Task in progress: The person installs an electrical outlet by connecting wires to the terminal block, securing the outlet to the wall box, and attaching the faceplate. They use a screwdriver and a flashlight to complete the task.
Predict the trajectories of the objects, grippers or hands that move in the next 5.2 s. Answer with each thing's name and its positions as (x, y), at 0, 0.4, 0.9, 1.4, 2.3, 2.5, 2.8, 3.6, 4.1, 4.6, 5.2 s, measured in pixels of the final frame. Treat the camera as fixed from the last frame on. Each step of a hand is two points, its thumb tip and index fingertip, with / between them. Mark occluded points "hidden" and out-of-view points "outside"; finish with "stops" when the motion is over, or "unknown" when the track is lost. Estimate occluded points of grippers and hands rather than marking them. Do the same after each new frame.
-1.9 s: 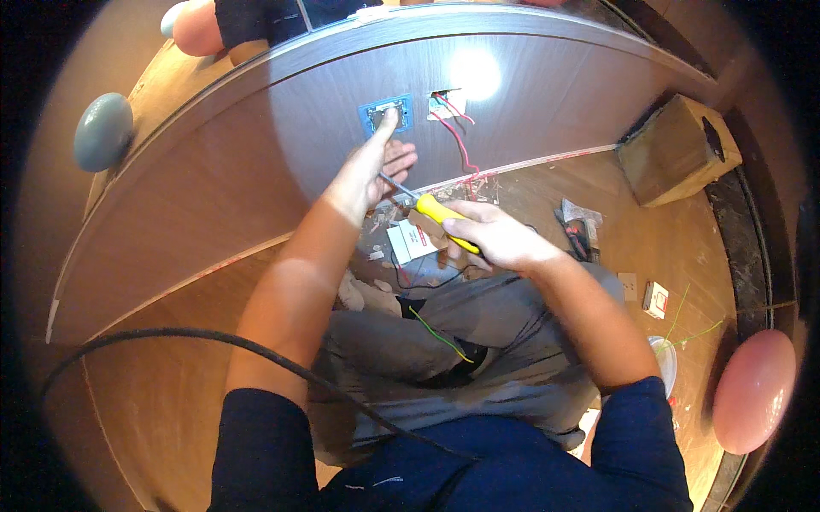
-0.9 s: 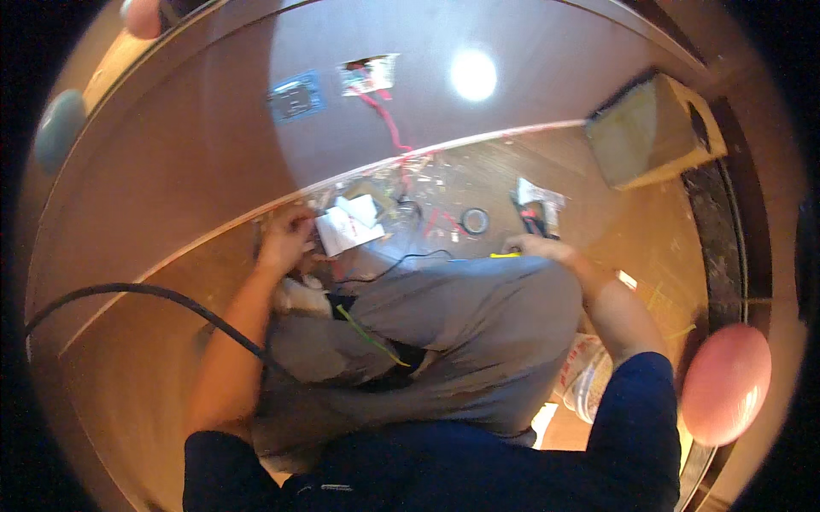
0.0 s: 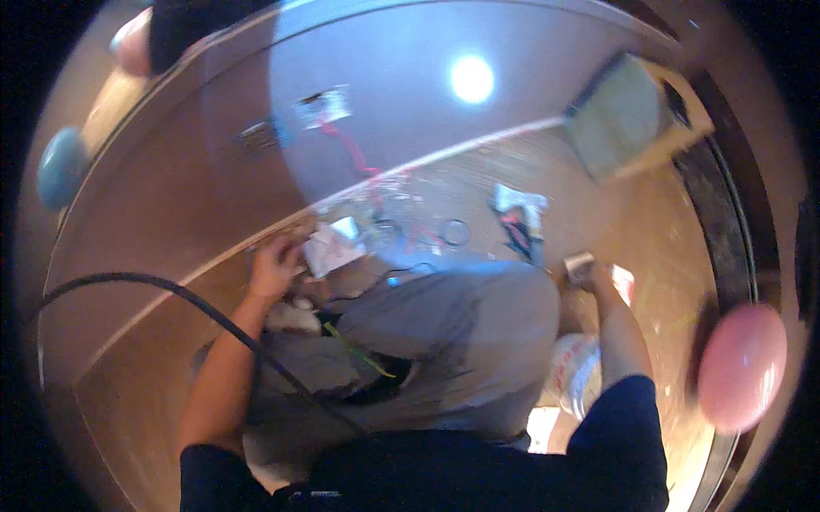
grey socket faceplate with plug holes: (579, 268) (500, 178) (307, 239) (259, 147) (202, 258) (178, 331) (180, 382) hidden hidden hidden (199, 390)
left hand: (298, 250)/(299, 243) (316, 243)/(317, 231) (304, 239)/(311, 238) (256, 150)/(263, 162) (194, 254)/(195, 250) (179, 335)/(182, 335) (194, 385)/(192, 386) (175, 356)/(168, 352) (203, 283)/(205, 284) (202, 294)/(207, 290) (287, 314)/(288, 305)
right hand: (575, 278)/(582, 270) (509, 186)/(507, 181) (321, 223)/(326, 216) (301, 132)/(311, 138) (307, 235)/(307, 225) (381, 223)/(380, 213) (493, 221)/(498, 211) (575, 269)/(576, 264) (625, 318)/(615, 323) (615, 315)/(623, 302) (620, 279)/(626, 273)

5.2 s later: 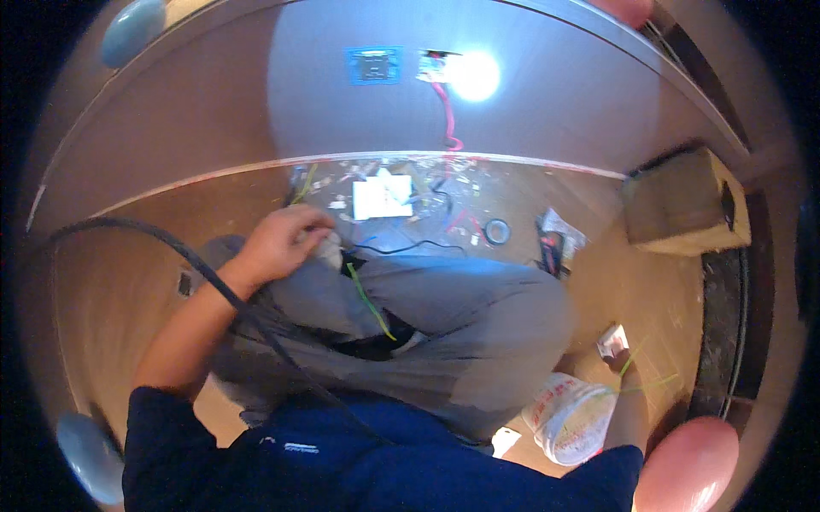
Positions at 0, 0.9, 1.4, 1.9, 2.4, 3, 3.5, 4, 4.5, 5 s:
small red and white product box: (614, 342) (593, 187) (359, 170) (348, 178) (359, 169) (366, 163) (361, 165) (351, 162) (348, 156) (349, 131)
left hand: (324, 235)/(327, 227) (404, 228)/(418, 209) (362, 166)/(377, 176) (343, 151)/(381, 159) (363, 193)/(365, 155) (361, 192)/(362, 160) (355, 189)/(358, 158) (351, 167)/(351, 137) (364, 207)/(365, 143) (349, 155)/(384, 162)
right hand: (615, 343)/(622, 341) (609, 275)/(625, 201) (376, 198)/(396, 155) (363, 209)/(388, 155) (375, 206)/(403, 153) (373, 207)/(414, 148) (376, 208)/(410, 149) (389, 192)/(403, 160) (390, 195)/(404, 153) (388, 175)/(416, 130)

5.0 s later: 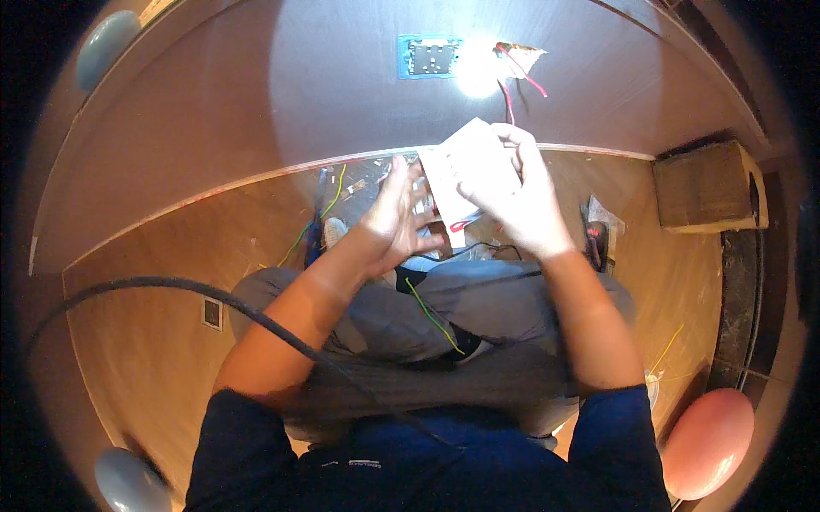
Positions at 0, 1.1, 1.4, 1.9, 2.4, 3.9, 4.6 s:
small red and white product box: (469, 173) (488, 143) (461, 165) stops
square switch body with white terminal block: hidden (383, 175) (414, 191) (423, 173) (433, 176) (439, 185) (434, 214)
dark square switch cover with blue back: hidden (367, 185) (400, 195) (420, 172) (419, 171) (454, 182) (461, 191)
left hand: (407, 166)/(437, 165) (350, 150)/(385, 153) (374, 154)/(410, 166) (381, 158)/(406, 165) (434, 178)/(398, 146) (433, 186)/(443, 161) (425, 207)/(445, 177)
right hand: (460, 190)/(483, 135) (500, 173)/(506, 133) (438, 197)/(427, 189) (458, 181)/(448, 175) (434, 207)/(444, 181) (427, 231)/(469, 144) (470, 215)/(452, 175)

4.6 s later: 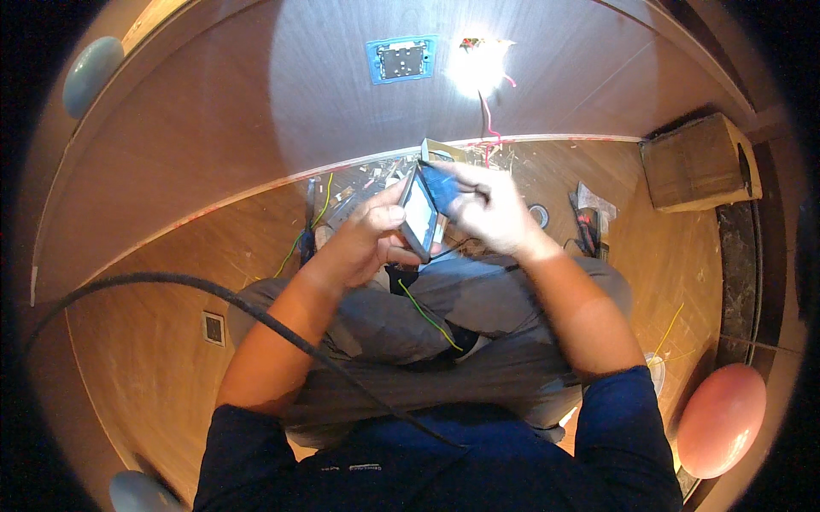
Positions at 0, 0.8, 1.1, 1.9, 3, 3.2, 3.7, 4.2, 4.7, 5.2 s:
yellow-handled screwdriver: hidden hidden hidden hidden hidden hidden hidden hidden (619, 211) (441, 194)
square switch body with white terminal block: (418, 214) (391, 204) (387, 211) (400, 207) (390, 198) (389, 207) (362, 180) (349, 174) (353, 182) (417, 242)
dark square switch cover with blue back: (441, 188) (675, 216) (691, 282) (638, 301) stops
left hand: (407, 208)/(427, 177) (365, 194)/(402, 179) (365, 194)/(392, 190) (383, 192)/(411, 193) (380, 183)/(382, 174) (378, 189)/(377, 178) (345, 170)/(354, 162) (333, 158)/(352, 151) (341, 157)/(408, 156) (403, 202)/(450, 232)
right hand: (453, 211)/(433, 174) (665, 199)/(648, 189) (689, 274)/(685, 271) (638, 283)/(642, 279) (605, 241)/(609, 244) (601, 237)/(604, 244) (554, 284)/(560, 263) (564, 291)/(569, 275) (614, 233)/(614, 221) (430, 245)/(437, 205)

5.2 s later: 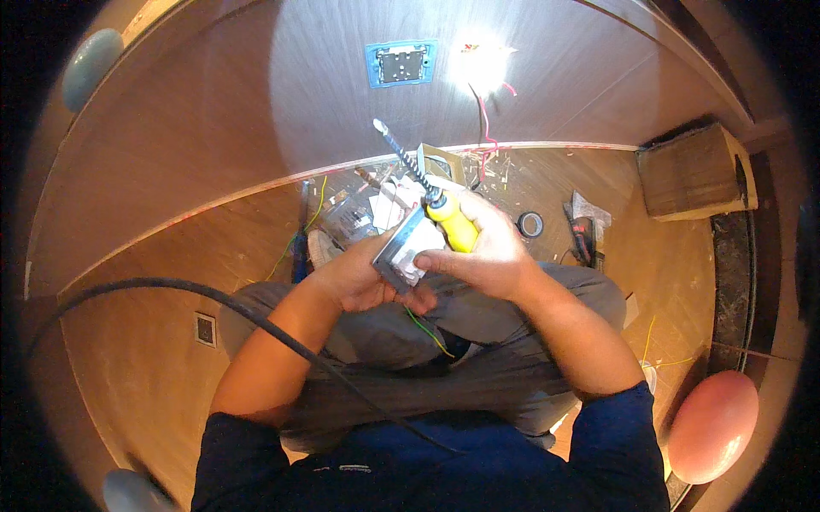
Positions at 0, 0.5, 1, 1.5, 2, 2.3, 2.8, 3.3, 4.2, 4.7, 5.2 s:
yellow-handled screwdriver: (437, 202) (502, 178) (526, 183) (493, 184) (468, 213) (458, 239) (464, 234) (458, 239) (469, 243) (482, 191) (484, 186)
square switch body with white terminal block: (411, 250) (430, 219) (437, 225) (422, 217) (410, 201) (366, 201) (346, 165) (356, 176) (351, 178) (353, 171) (355, 170)
left hand: (398, 209)/(444, 239) (385, 186)/(431, 209) (385, 188)/(433, 203) (384, 182)/(433, 200) (357, 170)/(422, 185) (327, 168)/(383, 152) (309, 162)/(346, 140) (318, 163)/(359, 147) (327, 173)/(347, 152) (320, 167)/(351, 145) (326, 168)/(357, 148)
right hand: (425, 253)/(432, 213) (463, 214)/(473, 212) (473, 225)/(480, 211) (457, 224)/(456, 198) (454, 235)/(459, 210) (459, 250)/(461, 211) (497, 250)/(474, 232) (490, 248)/(465, 241) (502, 239)/(472, 259) (565, 177)/(528, 176) (570, 177)/(541, 166)

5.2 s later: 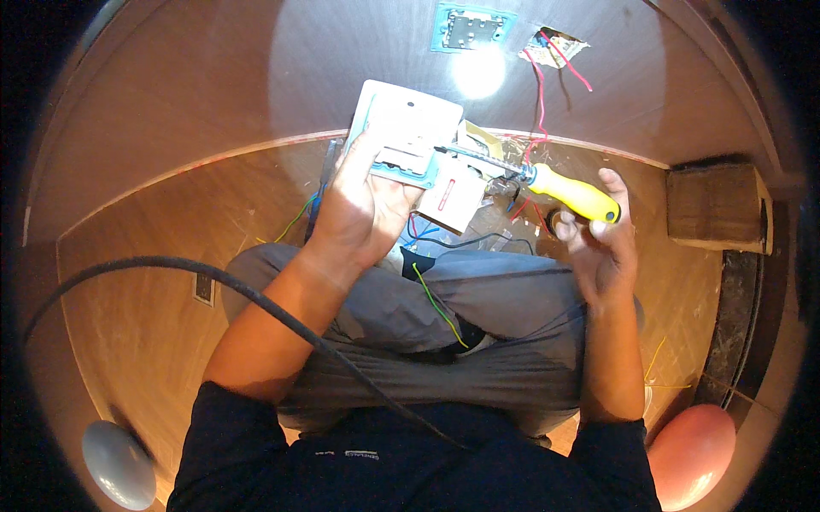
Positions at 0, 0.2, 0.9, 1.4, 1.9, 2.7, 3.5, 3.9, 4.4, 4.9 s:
yellow-handled screwdriver: (533, 175) (526, 176) (530, 181) (519, 181) (514, 185) (507, 196) (513, 186) (504, 189) (517, 185) (501, 193)
square switch body with white terminal block: (402, 133) (400, 133) (405, 134) (400, 134) (396, 133) (416, 146) (393, 131) (389, 128) (397, 132) (389, 128)
left hand: (371, 126)/(407, 110) (369, 124)/(406, 111) (371, 125)/(407, 111) (368, 125)/(404, 111) (364, 123)/(400, 109) (374, 130)/(409, 117) (353, 118)/(390, 105) (350, 116)/(385, 102) (359, 120)/(394, 107) (351, 114)/(385, 101)
right hand: (624, 186)/(594, 167) (600, 182)/(581, 169) (610, 191)/(589, 176) (595, 195)/(580, 177) (579, 199)/(564, 190) (583, 207)/(549, 206) (571, 208)/(553, 204) (545, 241)/(553, 209) (583, 215)/(565, 182) (548, 237)/(539, 210)

